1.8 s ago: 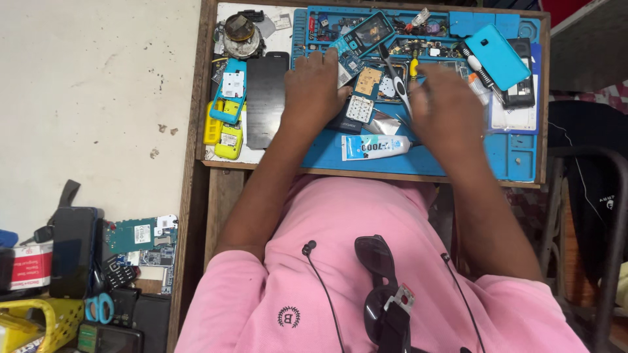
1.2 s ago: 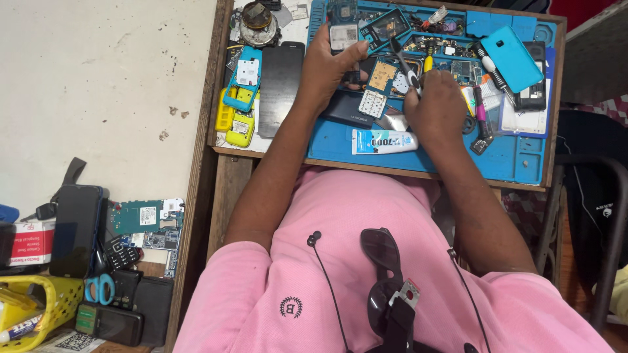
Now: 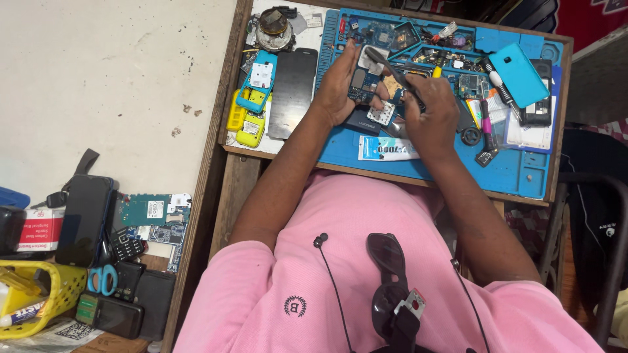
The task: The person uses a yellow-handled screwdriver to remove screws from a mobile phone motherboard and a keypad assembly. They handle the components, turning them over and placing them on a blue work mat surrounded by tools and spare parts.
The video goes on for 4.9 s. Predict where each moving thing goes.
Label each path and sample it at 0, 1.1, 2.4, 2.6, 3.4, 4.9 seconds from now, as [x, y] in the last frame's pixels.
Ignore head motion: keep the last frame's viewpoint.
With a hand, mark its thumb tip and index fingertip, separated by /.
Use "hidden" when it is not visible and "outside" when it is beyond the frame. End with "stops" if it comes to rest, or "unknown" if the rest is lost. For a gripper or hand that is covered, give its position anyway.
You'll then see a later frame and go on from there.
blue phone motherboard: [370, 65] [372, 62] [379, 69] [379, 69] [369, 68] [354, 65]
black and white toothbrush: [404, 83] [394, 82] [434, 67] [438, 53] [421, 69] [397, 79]
left hand: [347, 40]/[382, 54] [338, 38]/[384, 44] [365, 50]/[395, 53] [366, 50]/[398, 53] [364, 53]/[378, 47] [334, 34]/[379, 48]
right hand: [409, 95]/[410, 78] [405, 94]/[397, 78] [437, 76]/[433, 56] [442, 72]/[442, 50] [429, 85]/[428, 61] [407, 95]/[399, 82]

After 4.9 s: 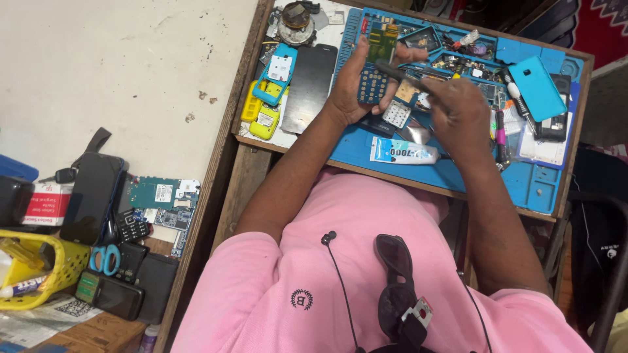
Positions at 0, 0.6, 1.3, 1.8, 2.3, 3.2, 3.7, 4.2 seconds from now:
blue phone motherboard: [377, 67] [417, 75] [409, 102] stops
black and white toothbrush: [417, 84] [465, 66] [452, 74] [447, 71] [445, 73] stops
black 6D screen protector: [309, 88] [309, 88] [309, 88] [309, 88] [309, 88] [318, 82] [302, 89] [324, 43]
white keypad dome sheet: [280, 68] [280, 68] [280, 68] [274, 63] [263, 54] [258, 55] stops
left hand: [360, 33]/[404, 52] [421, 94]/[403, 57] [288, 81]/[265, 58] [268, 56]/[257, 55] [268, 86]/[255, 76] [320, 104]/[316, 84] [302, 81]/[303, 74] [299, 46]/[301, 52]
right hand: [426, 101]/[419, 87] [464, 89]/[466, 74] [454, 94]/[457, 79] [449, 92]/[450, 75] stops

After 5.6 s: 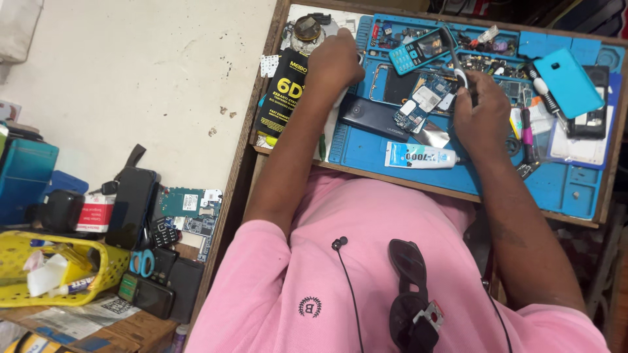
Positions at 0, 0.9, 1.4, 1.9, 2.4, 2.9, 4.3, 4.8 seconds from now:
black and white toothbrush: [460, 75] [494, 65] [491, 68] [488, 68] [497, 69] [491, 62] outside [580, 77]
teal phone front housing with keypad: [421, 51] [421, 51] [421, 51] [431, 47] [385, 42] [387, 59] [370, 54] [365, 60]
white keypad phone: [347, 71] [337, 68] [327, 88] [327, 88] hidden hidden hidden hidden
left hand: [355, 68]/[343, 43] [350, 60]/[328, 40] [392, 73]/[379, 33] [410, 62]/[420, 36] [386, 47]/[386, 30] [382, 66]/[369, 64] [362, 67]/[356, 60] [356, 76]/[357, 51]
right hand: [462, 91]/[465, 76] [490, 81]/[493, 69] [489, 82]/[496, 67] [488, 84]/[492, 69] [494, 83]/[496, 71] [489, 82]/[493, 68] outside [561, 93]/[593, 71]

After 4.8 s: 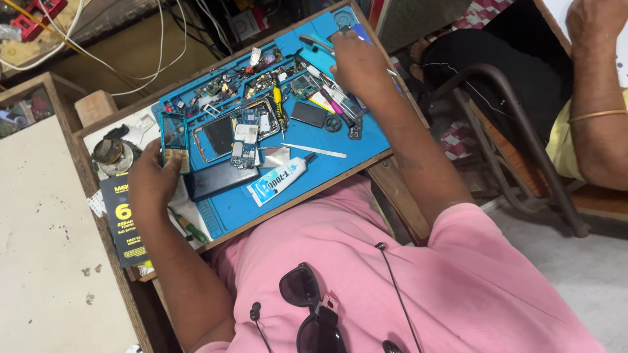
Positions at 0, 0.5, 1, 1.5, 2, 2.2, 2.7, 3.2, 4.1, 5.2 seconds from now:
black and white toothbrush: [336, 53] [339, 55] [357, 37] [364, 30] [358, 49] [353, 57] [354, 58] [360, 39] [350, 59] [256, 123]
teal phone front housing with keypad: [175, 141] [172, 142] [177, 140] [178, 142] [180, 142] [181, 141] [181, 142] [181, 141] [180, 141] [207, 125]
teal phone back cover: [332, 61] [326, 73] [333, 49] [342, 49] [323, 80] stops
black phone chassis: [359, 73] [359, 73] [359, 73] [359, 73] [349, 65] [343, 54] [346, 52] [345, 58] [338, 67] [323, 83]
left hand: [177, 157]/[164, 138] [177, 156]/[165, 140] [182, 152]/[169, 139] [183, 150]/[176, 145] [184, 149]/[178, 147] [185, 148]/[178, 147] [184, 149]/[176, 145] [179, 142]/[173, 145] [178, 145]/[177, 146] [204, 131]/[205, 128]
right hand: [334, 70]/[339, 45] [341, 65]/[344, 54] [352, 42]/[353, 36] [355, 36]/[356, 36] [346, 64]/[362, 41] [348, 71]/[365, 40] [351, 69]/[371, 37] [345, 52]/[353, 31] [340, 78]/[356, 48] [260, 131]/[253, 118]

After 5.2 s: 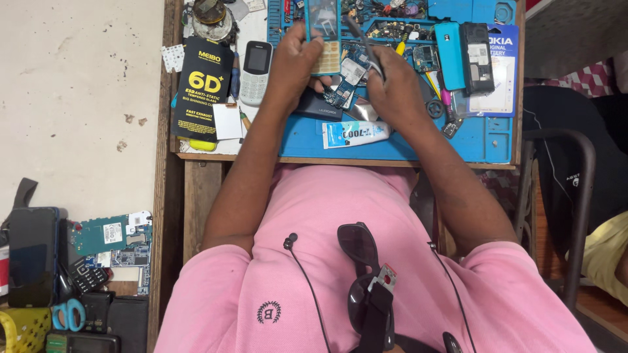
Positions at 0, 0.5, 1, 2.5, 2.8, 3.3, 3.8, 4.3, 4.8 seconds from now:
blue phone motherboard: [350, 76] [346, 78] [341, 75] [315, 49] [314, 53] [320, 60] [330, 68] stops
black and white toothbrush: [374, 61] [359, 85] [360, 93] [374, 49] [376, 55] [377, 49] [380, 49] [378, 44] [367, 53]
teal phone front housing with keypad: [324, 35] [311, 31] [314, 42] [333, 34] hidden hidden hidden hidden hidden
left hand: [318, 41]/[318, 37] [306, 38]/[300, 13] [306, 40]/[302, 14] [301, 19]/[337, 18] [287, 17]/[339, 9] [298, 20]/[353, 25] [315, 31]/[364, 36] [318, 30]/[366, 33] [316, 29]/[365, 41]
right hand: [373, 71]/[373, 54] [364, 94]/[348, 63] [357, 97]/[347, 78] [374, 58]/[366, 52] [377, 65]/[367, 41] [381, 61]/[371, 32] [388, 54]/[379, 39] [384, 51]/[374, 34] [373, 56]/[362, 37]

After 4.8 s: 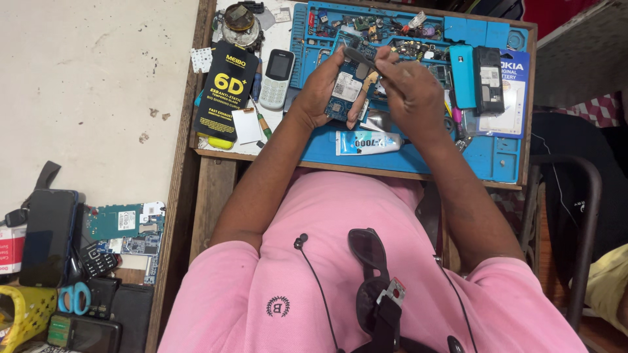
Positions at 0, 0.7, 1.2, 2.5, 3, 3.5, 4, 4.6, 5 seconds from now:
blue phone motherboard: [349, 81] [342, 75] [344, 74] [336, 66] [335, 66] [335, 65] [338, 64] [305, 58] [325, 57]
black and white toothbrush: [386, 71] [377, 74] [374, 84] [364, 103] [383, 93] [389, 88] [389, 83] [467, 52] hidden
left hand: [339, 45]/[384, 59] [331, 39]/[374, 46] [331, 40]/[374, 45] [320, 33]/[362, 35] [320, 33]/[361, 35] [318, 34]/[361, 34] [322, 34]/[358, 39] [297, 31]/[312, 57] [320, 37]/[331, 37]
right hand: [390, 73]/[382, 55] [376, 88]/[367, 69] [377, 96]/[366, 76] [370, 109]/[357, 99] [385, 96]/[375, 91] [393, 92]/[383, 85] [395, 87]/[387, 77] [466, 61]/[476, 34] [448, 73]/[467, 56]

